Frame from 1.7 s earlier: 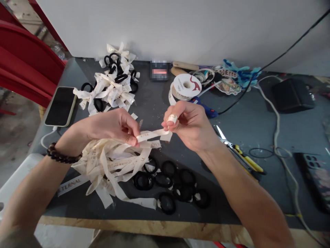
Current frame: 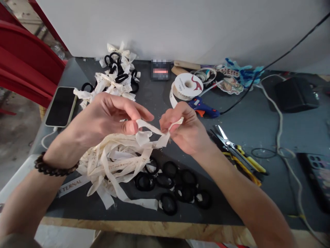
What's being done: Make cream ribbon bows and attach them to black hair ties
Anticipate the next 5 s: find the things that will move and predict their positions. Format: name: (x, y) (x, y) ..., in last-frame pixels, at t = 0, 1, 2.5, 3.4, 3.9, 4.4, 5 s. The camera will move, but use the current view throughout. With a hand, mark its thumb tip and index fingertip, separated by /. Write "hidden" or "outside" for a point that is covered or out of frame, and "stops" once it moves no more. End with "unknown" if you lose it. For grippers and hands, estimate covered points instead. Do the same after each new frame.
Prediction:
cream printed ribbon strip: (156, 130) (147, 136) (152, 141) (153, 136) (152, 137) (151, 137) (148, 134)
left hand: (147, 130)/(137, 127) (151, 131)/(145, 129) (153, 148)/(161, 129) (150, 138)/(155, 127) (152, 140)/(155, 132) (153, 139)/(151, 135) (154, 137)/(145, 133)
right hand: (166, 128)/(174, 125) (149, 128)/(151, 126) (151, 135)/(162, 129) (153, 133)/(166, 116) (151, 135)/(163, 118) (150, 135)/(158, 121) (148, 138)/(150, 133)

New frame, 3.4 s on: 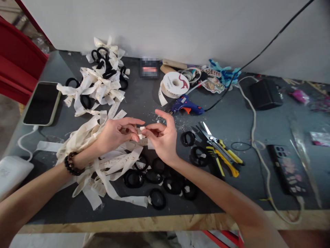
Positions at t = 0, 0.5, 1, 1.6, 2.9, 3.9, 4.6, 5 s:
cream printed ribbon strip: (142, 134) (141, 134) (141, 134) (138, 131) (138, 131) (140, 131) (139, 128) (140, 127)
left hand: (139, 136)/(145, 124) (141, 137)/(145, 129) (142, 137)/(140, 132) (143, 134)/(134, 131) (141, 133)/(136, 130) (140, 131)/(139, 130) (141, 128)/(137, 122) (139, 127)/(137, 116)
right hand: (142, 130)/(155, 113) (140, 132)/(152, 115) (139, 132)/(147, 119) (137, 135)/(139, 131) (140, 132)/(138, 128) (144, 131)/(139, 131) (144, 131)/(141, 122) (148, 126)/(146, 125)

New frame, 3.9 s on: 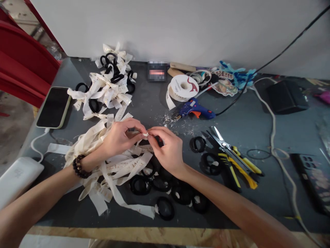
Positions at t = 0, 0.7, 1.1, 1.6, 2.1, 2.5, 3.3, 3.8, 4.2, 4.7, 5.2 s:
cream printed ribbon strip: (146, 135) (145, 132) (146, 132) (145, 137) (135, 135) (128, 143) (145, 153) (148, 148) (148, 149) (148, 141) (150, 143)
left hand: (146, 135)/(145, 134) (147, 132)/(143, 126) (145, 131)/(143, 120) (135, 128)/(131, 127) (123, 123)/(124, 122) (117, 128)/(107, 134) (137, 156)/(134, 151) (146, 148)/(144, 145) (147, 150)/(144, 147) (146, 140)/(142, 138) (149, 148)/(147, 140)
right hand: (151, 135)/(145, 135) (150, 135)/(147, 126) (155, 131)/(152, 129) (159, 140)/(156, 124) (153, 139)/(148, 146) (146, 144)/(142, 145) (167, 156)/(163, 155) (153, 148)/(152, 143) (149, 147)/(152, 143) (151, 139)/(150, 137) (148, 139)/(151, 142)

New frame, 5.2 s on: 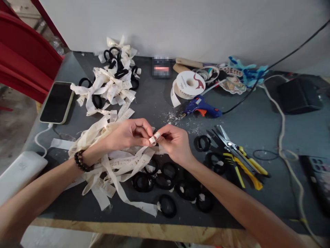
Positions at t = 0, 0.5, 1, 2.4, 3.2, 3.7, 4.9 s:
cream printed ribbon strip: (154, 141) (154, 138) (154, 135) (153, 135) (150, 134) (150, 135) (155, 128)
left hand: (154, 145)/(151, 137) (153, 141)/(148, 136) (153, 134)/(151, 135) (154, 138)/(149, 138) (154, 133)/(149, 132) (155, 135)/(145, 134) (150, 126)/(147, 127)
right hand: (152, 136)/(155, 139) (151, 136)/(156, 138) (157, 132)/(161, 125) (156, 131)/(156, 127) (155, 132)/(153, 135) (154, 134)/(153, 138) (164, 126)/(163, 128)

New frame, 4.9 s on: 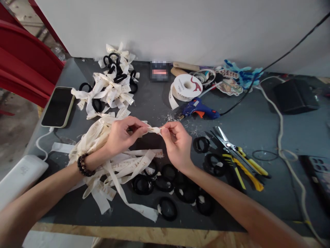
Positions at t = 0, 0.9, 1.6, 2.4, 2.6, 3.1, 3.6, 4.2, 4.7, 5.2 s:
cream printed ribbon strip: (154, 130) (154, 136) (152, 137) (151, 133) (149, 130) (147, 132) (149, 135) (151, 141) (148, 133) (147, 136)
left hand: (149, 129)/(146, 130) (154, 137)/(151, 137) (155, 139)/(150, 139) (150, 130)/(143, 129) (148, 129)/(138, 128) (154, 138)/(151, 137) (154, 137)/(148, 140) (156, 145)/(151, 147) (155, 140)/(150, 139) (154, 137)/(149, 139)
right hand: (162, 128)/(162, 130) (158, 131)/(157, 134) (156, 135)/(154, 127) (152, 136)/(154, 131) (152, 135)/(156, 128) (153, 136)/(155, 130) (157, 134)/(156, 127) (155, 134)/(154, 134) (153, 136)/(153, 134) (160, 135)/(159, 137)

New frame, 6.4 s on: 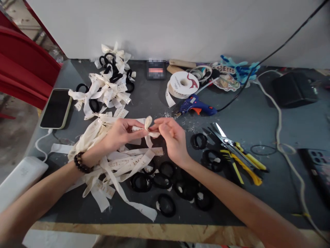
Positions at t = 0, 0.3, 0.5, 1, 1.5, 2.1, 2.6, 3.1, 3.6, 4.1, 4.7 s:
cream printed ribbon strip: (147, 130) (146, 127) (145, 130) (145, 130) (150, 133) (150, 135) (149, 136) (147, 136) (148, 136) (148, 138) (151, 141)
left hand: (150, 135)/(147, 135) (150, 133)/(144, 128) (150, 133)/(145, 134) (150, 133)/(144, 135) (151, 134)/(149, 131) (150, 137)/(148, 135) (152, 139)/(144, 138) (152, 142)/(130, 141) (154, 142)/(130, 141) (153, 146)/(141, 138) (154, 144)/(148, 140)
right hand: (158, 126)/(155, 125) (152, 130)/(153, 125) (151, 131)/(151, 129) (153, 131)/(153, 126) (153, 131)/(152, 131) (154, 134)/(152, 135) (152, 133)/(148, 134) (152, 134)/(147, 131) (155, 133)/(146, 131) (151, 135)/(150, 139) (149, 135)/(152, 139)

